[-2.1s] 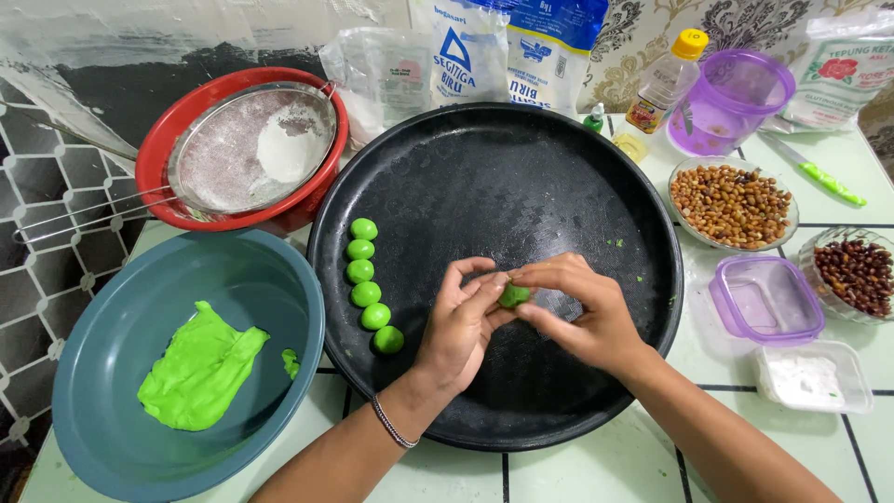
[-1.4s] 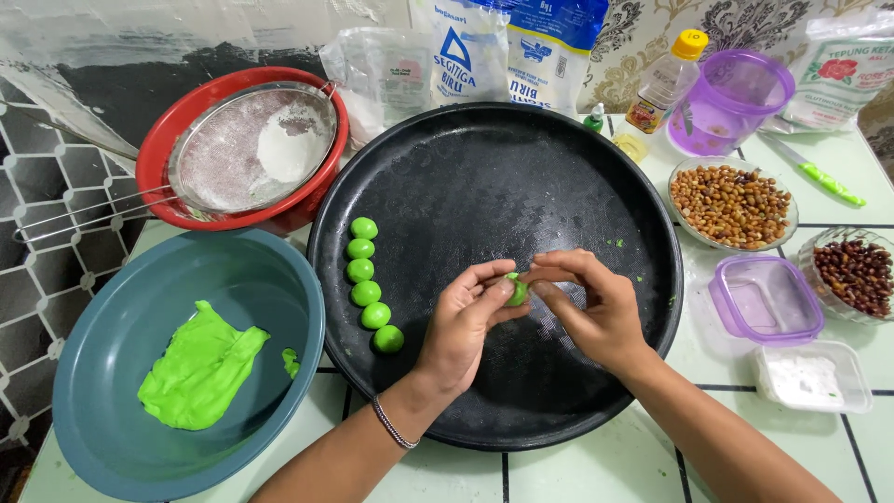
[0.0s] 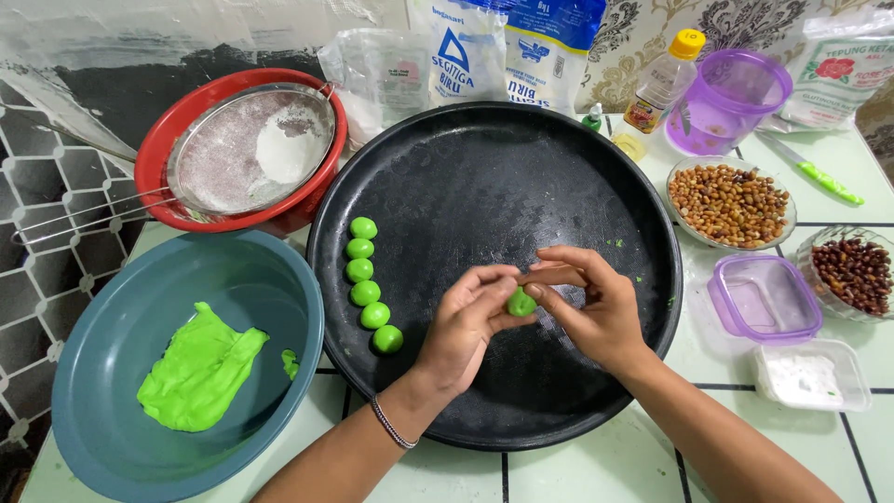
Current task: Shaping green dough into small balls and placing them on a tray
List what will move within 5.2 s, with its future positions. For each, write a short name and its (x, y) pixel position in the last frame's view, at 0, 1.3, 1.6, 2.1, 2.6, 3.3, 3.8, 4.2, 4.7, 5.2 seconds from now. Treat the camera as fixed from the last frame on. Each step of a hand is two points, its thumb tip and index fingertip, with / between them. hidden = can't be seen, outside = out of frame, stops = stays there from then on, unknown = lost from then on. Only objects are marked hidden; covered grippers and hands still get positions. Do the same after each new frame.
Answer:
left hand: (509, 282)/(516, 272) (495, 277)/(501, 278) (509, 285)/(520, 277) (499, 272)/(521, 275) (516, 288)/(520, 271) (512, 290)/(520, 282) (498, 280)/(499, 255) (513, 284)/(517, 280) (492, 264)/(525, 272) (512, 285)/(524, 275)
right hand: (530, 289)/(540, 252) (520, 302)/(532, 263) (523, 294)/(550, 251) (529, 291)/(549, 253) (524, 298)/(546, 243) (529, 280)/(567, 225) (527, 288)/(546, 236) (530, 285)/(544, 246) (528, 297)/(539, 257) (531, 287)/(553, 240)

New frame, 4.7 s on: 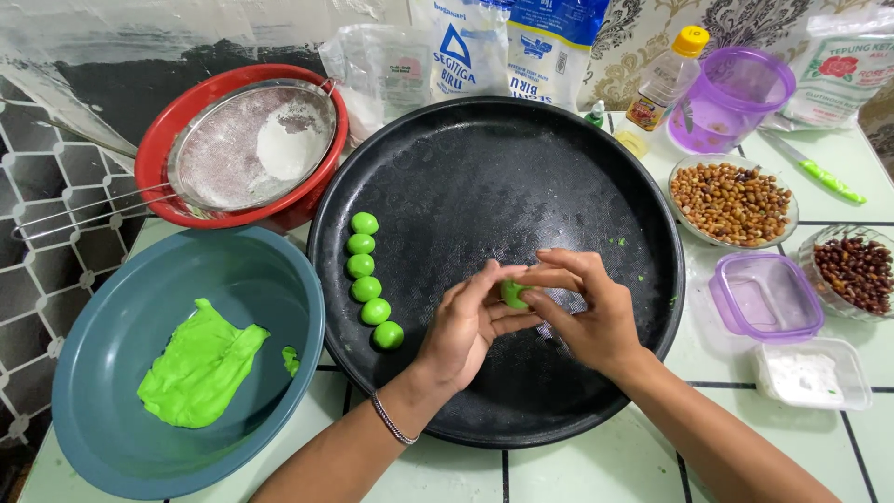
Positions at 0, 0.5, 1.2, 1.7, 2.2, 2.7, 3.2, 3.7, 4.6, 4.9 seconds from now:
left hand: (493, 262)/(526, 270) (512, 283)/(524, 273) (506, 285)/(527, 281) (503, 278)/(508, 281) (510, 279)/(507, 277) (509, 290)/(527, 274) (507, 281)/(522, 274) (499, 280)/(510, 256) (509, 281)/(530, 267) (507, 288)/(517, 260)
right hand: (529, 295)/(540, 255) (532, 285)/(555, 237) (534, 288)/(548, 244) (531, 291)/(550, 240) (521, 299)/(554, 232) (531, 287)/(566, 231) (527, 291)/(566, 230) (531, 288)/(554, 239) (532, 285)/(548, 248) (531, 289)/(548, 253)

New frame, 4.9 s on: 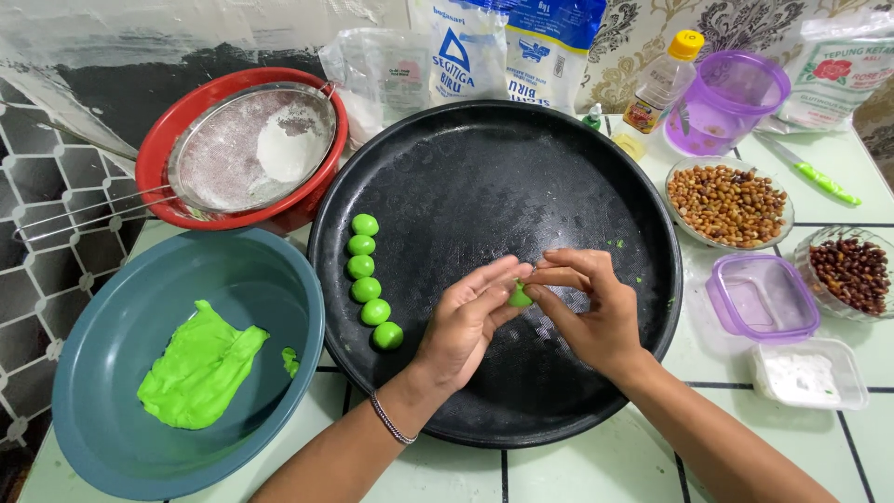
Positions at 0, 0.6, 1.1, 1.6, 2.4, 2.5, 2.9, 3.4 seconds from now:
left hand: (506, 289)/(516, 261) (513, 287)/(502, 251) (498, 276)/(513, 270) (519, 290)/(522, 272) (506, 286)/(514, 273) (510, 284)/(510, 264) (519, 287)/(522, 279) (508, 280)/(511, 277)

